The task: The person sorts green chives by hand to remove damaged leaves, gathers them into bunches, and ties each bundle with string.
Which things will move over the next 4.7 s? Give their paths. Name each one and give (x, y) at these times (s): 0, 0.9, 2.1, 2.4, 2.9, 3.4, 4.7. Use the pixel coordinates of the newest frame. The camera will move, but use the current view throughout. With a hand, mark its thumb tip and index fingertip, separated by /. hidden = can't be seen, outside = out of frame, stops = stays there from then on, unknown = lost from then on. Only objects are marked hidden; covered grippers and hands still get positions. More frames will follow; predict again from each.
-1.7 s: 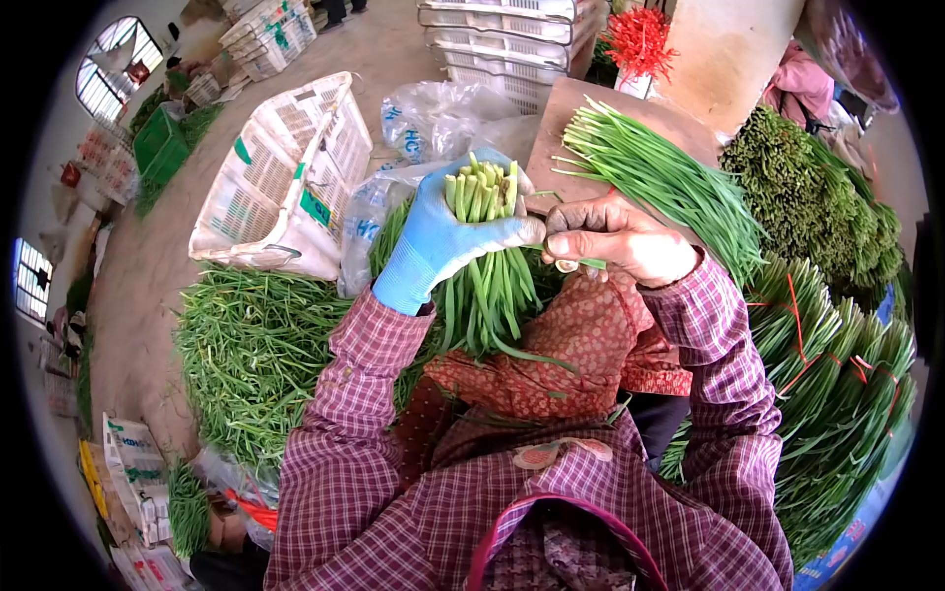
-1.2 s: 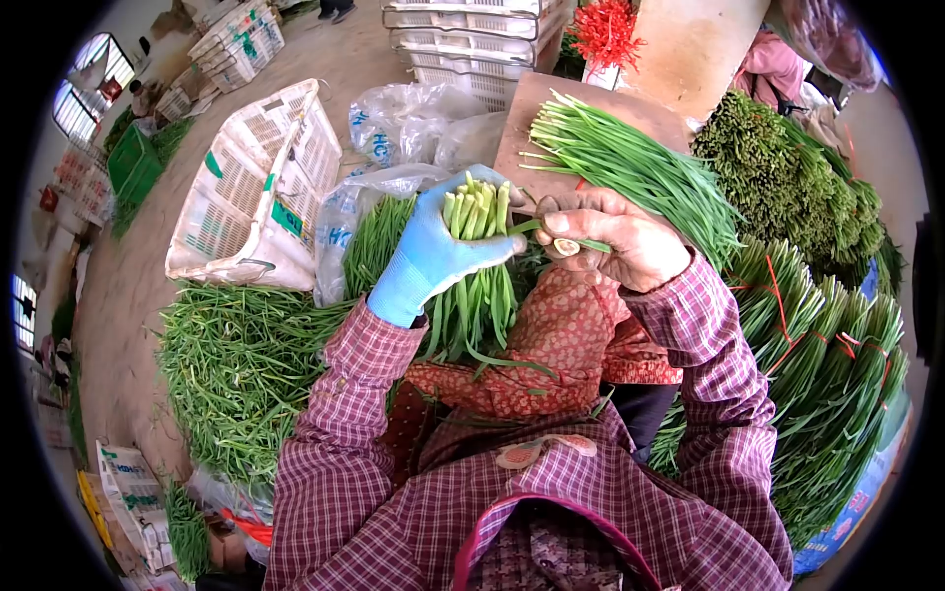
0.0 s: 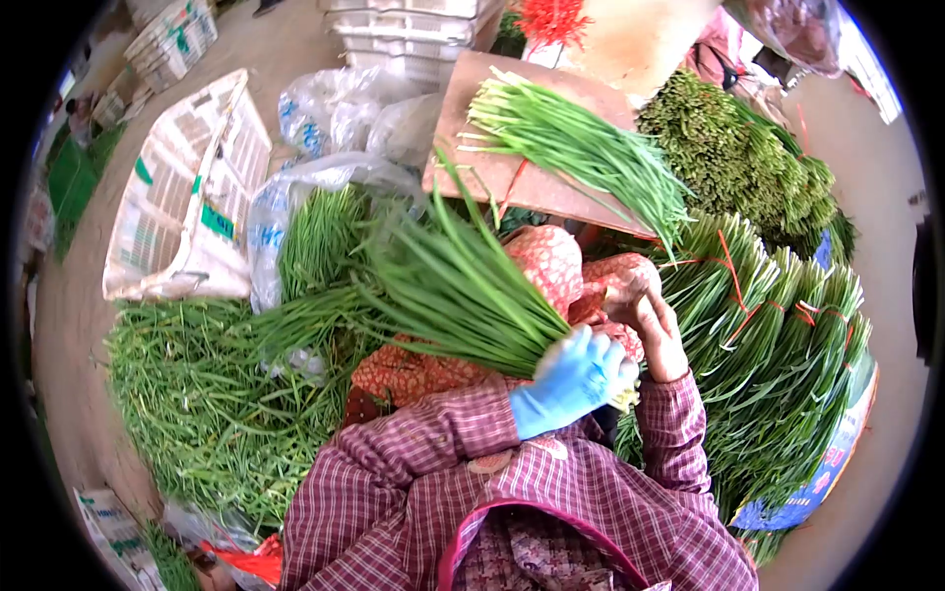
handful of green chives: (487, 303) (645, 81) hidden hidden hidden hidden hidden
red tying string: (511, 186) (511, 186) (511, 186) (511, 186) (511, 186) (491, 152) (543, 116)
left hand: (619, 372)/(619, 366) (581, 25)/(590, 27) (467, 61)/(456, 33) (508, 152)/(543, 93) (512, 133)/(549, 86) (512, 127)/(552, 85) (546, 92)/(528, 94)
right hand: (639, 303)/(625, 275) (642, 106)/(640, 49) (551, 136)/(563, 99) (552, 135)/(563, 101) (564, 129)/(565, 108) (515, 150)/(520, 142) (556, 96)/(563, 95)

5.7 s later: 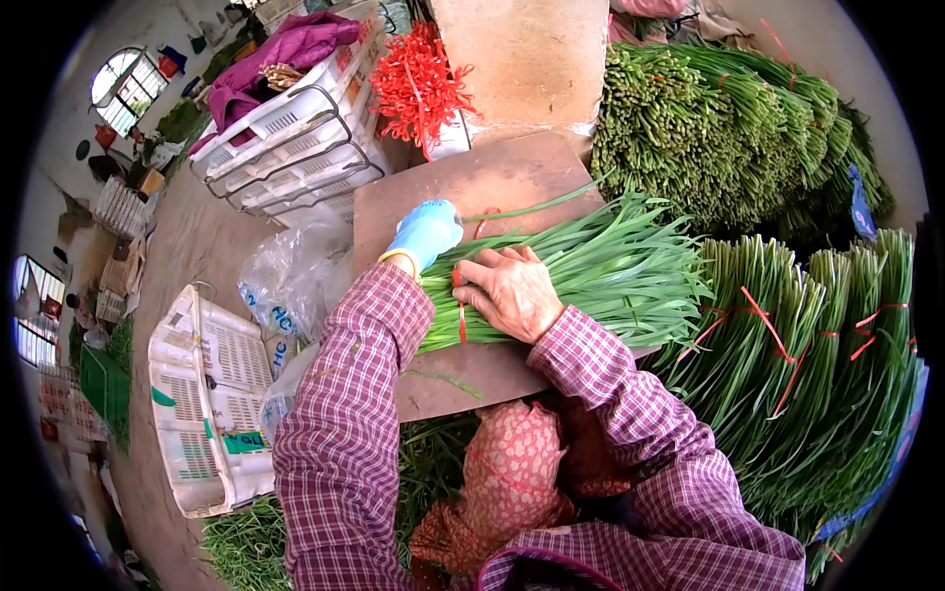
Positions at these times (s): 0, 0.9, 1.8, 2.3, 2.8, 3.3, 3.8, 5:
large bundle of green chives: (549, 281) (552, 289) (546, 365) (546, 369) (540, 372) (532, 371) (514, 342) (490, 327)
red tying string: (461, 288) (461, 298) (473, 386) (470, 391) (476, 403) (446, 388) (409, 368) (424, 353)
left hand: (458, 229)/(446, 227) (460, 241)/(452, 238) (465, 358)/(460, 351) (461, 365)/(457, 357) (497, 419)/(472, 384) (496, 413)/(444, 355) (454, 367)/(419, 303) (367, 314)/(360, 299)
right hand: (459, 294)/(467, 281) (463, 307)/(469, 294) (476, 388)/(495, 375) (472, 384)/(490, 367) (485, 395)/(497, 363) (458, 372)/(468, 361) (393, 291)/(401, 281) (437, 270)/(433, 278)

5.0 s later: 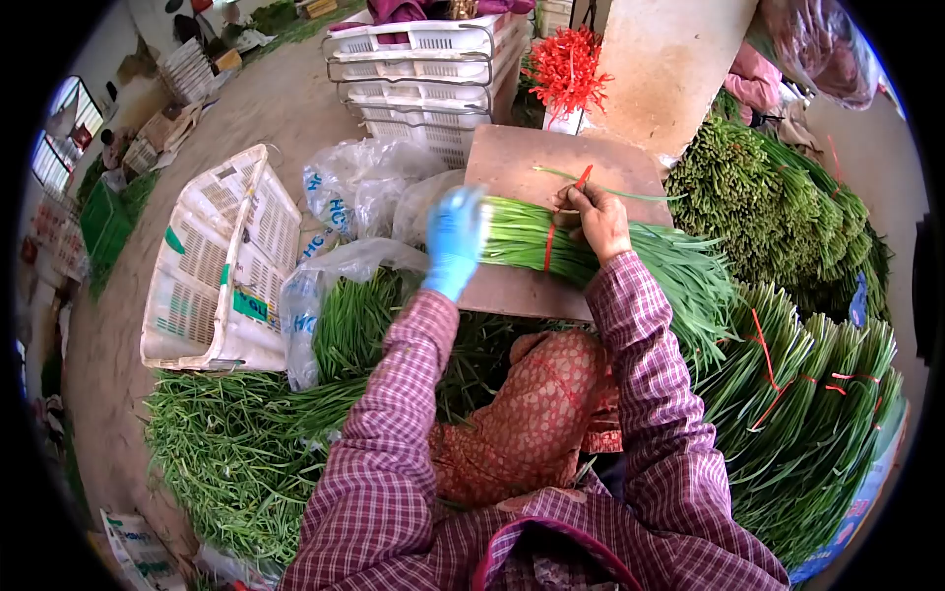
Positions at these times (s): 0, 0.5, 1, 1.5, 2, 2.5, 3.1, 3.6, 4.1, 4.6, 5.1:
large bundle of green chives: (591, 248) (524, 162) (488, 109) (542, 125) (632, 134) (615, 240) (615, 246) (620, 242) (612, 240) (593, 244) (587, 240)
red tying string: (552, 236) (569, 195) (516, 209) (548, 222) (596, 184) (577, 211) (580, 248) (580, 248) (570, 249) (569, 244) (571, 237)
small wooden-handled knife: hidden (609, 146) (572, 148) (581, 202) (630, 193) (600, 205) (572, 217) (588, 206) (571, 191) stops
left hand: (490, 205)/(484, 193) (470, 257)/(557, 295) (385, 54)/(422, 23) (514, 230)/(493, 159) (630, 173)/(623, 119) (539, 297)/(540, 201) (527, 295)/(519, 216) (554, 282)/(549, 215) (565, 292)/(555, 208) (560, 274)/(556, 210) (484, 274)/(463, 262)
right hand: (571, 190)/(561, 197) (625, 116)/(597, 117) (591, 123)/(564, 123) (593, 192)/(580, 190) (648, 200)/(635, 187) (577, 222)/(574, 227) (575, 204)/(565, 205) (596, 195)/(584, 194) (578, 178)/(566, 173) stops

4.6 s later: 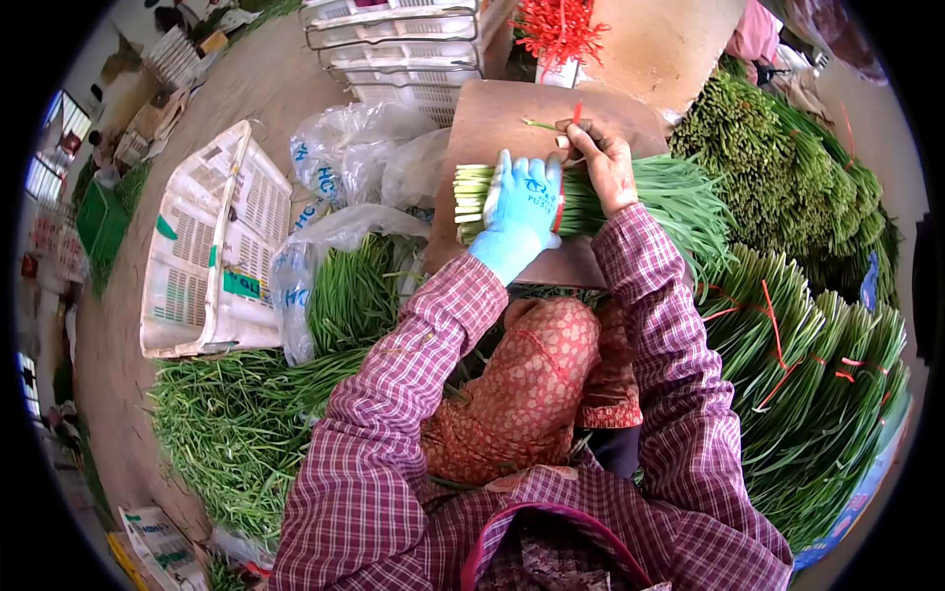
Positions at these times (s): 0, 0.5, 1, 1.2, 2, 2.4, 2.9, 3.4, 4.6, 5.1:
large bundle of green chives: (588, 204) (580, 200) (571, 200) (571, 204) (575, 205) (590, 201) (608, 199) (609, 201) (645, 210) (798, 389)
red tying string: (561, 204) (564, 196) (567, 196) (572, 197) (574, 200) (569, 198) (558, 196) (564, 189) (549, 198) (732, 358)
left hand: (553, 237)/(546, 168) (467, 239)/(445, 227) (419, 320)/(414, 308) (424, 243)/(417, 241) (396, 186)/(365, 162) (543, 240)/(538, 174) (555, 237)/(535, 158) (562, 250)/(545, 197) (551, 224)/(550, 174) (754, 298)/(815, 287)
right hand: (571, 129)/(557, 127) (568, 126)/(557, 125) (570, 128)/(560, 124) (585, 137)/(574, 132) (586, 141)/(576, 136) (578, 135)/(566, 131) (555, 131)/(540, 137) (563, 129)/(547, 131) (605, 336)/(632, 294) (736, 365)/(829, 297)

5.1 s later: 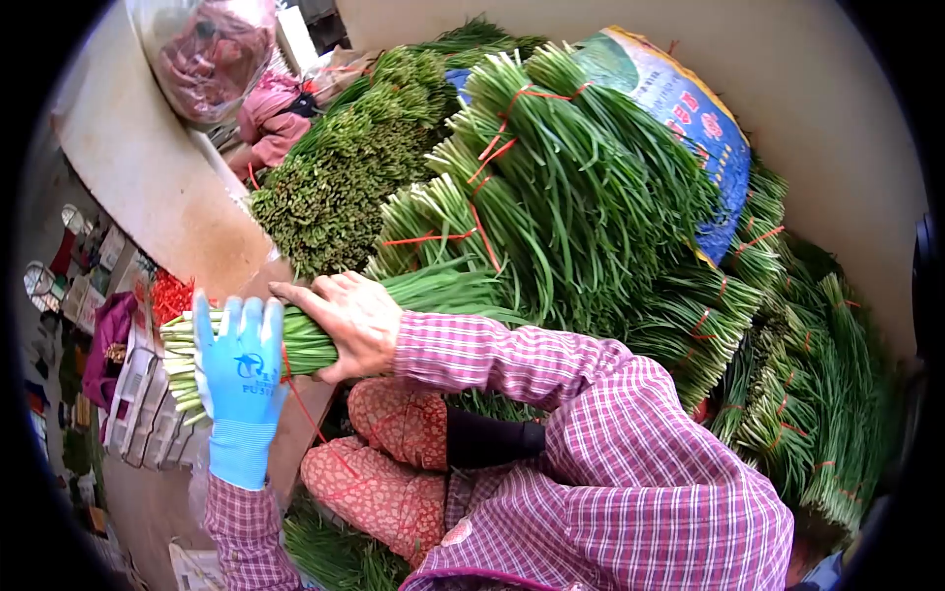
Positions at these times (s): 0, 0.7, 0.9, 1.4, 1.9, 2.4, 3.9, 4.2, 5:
large bundle of green chives: (332, 332) (708, 123) (667, 79) (599, 99) (548, 77) (512, 124) hidden hidden hidden
handful of green chives: hidden hidden hidden hidden hidden hidden hidden (350, 585) outside
red tying string: (295, 392) (661, 120) (600, 48) (544, 93) (544, 101) hidden hidden hidden hidden
red tying string: hidden hidden hidden hidden hidden hidden (286, 347) (305, 374) (280, 384)
left hand: (274, 353)/(266, 302) (318, 337)/(284, 280) (301, 364)/(265, 314) (301, 411)/(268, 369) (309, 445)/(276, 413) (320, 490)/(305, 472) (313, 579)/(297, 578) outside (395, 569)/(361, 559)
right hand: (325, 373)/(281, 280) (682, 140)/(713, 74) (615, 63)/(638, 13) (551, 78)/(559, 48) (545, 80)/(550, 53) (397, 388)/(397, 388) (275, 336)/(281, 338) (275, 358)/(274, 344) (323, 533)/(321, 528)

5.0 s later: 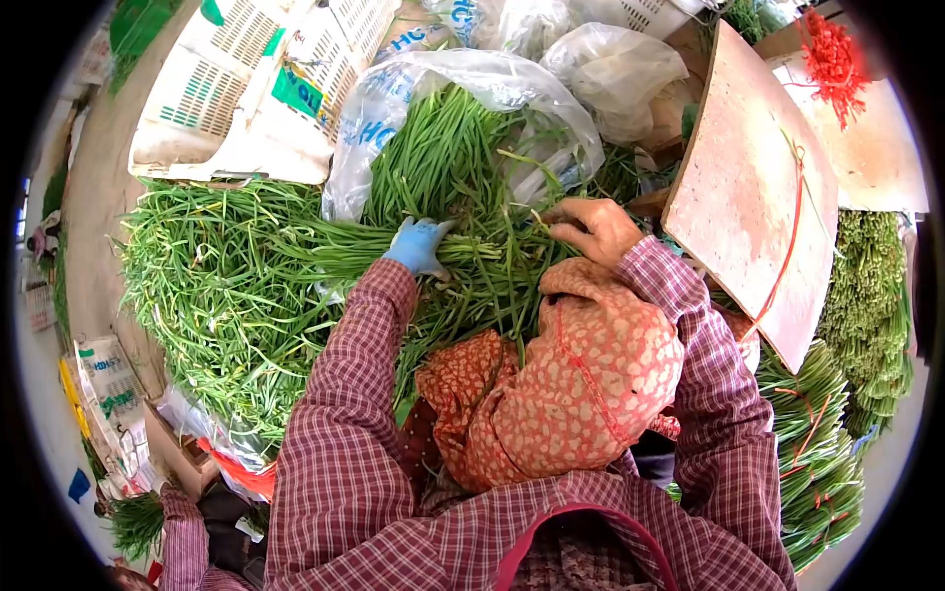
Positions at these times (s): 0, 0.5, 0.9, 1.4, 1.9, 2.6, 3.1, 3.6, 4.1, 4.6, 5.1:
handful of green chives: (387, 251) (254, 319) (247, 547) (306, 572) (341, 572) (368, 531) outside (378, 548) (328, 538) (361, 549) (373, 533)
left hand: (446, 279)/(451, 218) (303, 297)/(299, 239) (222, 408)/(263, 309) (289, 469)/(320, 360) (350, 458)/(342, 371) (413, 391)/(316, 318) (431, 517)/(443, 392) (409, 474)/(401, 430) (356, 473)/(346, 416) (391, 477)/(375, 419) (395, 480)/(389, 419)
right hand: (553, 232)/(552, 217) (492, 249)/(483, 204) (262, 360)/(261, 218) (490, 233)/(502, 204) (364, 412)/(371, 365) (315, 414)/(363, 207) (405, 413)/(355, 296) (394, 481)/(382, 484) (618, 204)/(632, 183) (424, 470)/(450, 465) (428, 412)/(423, 333)

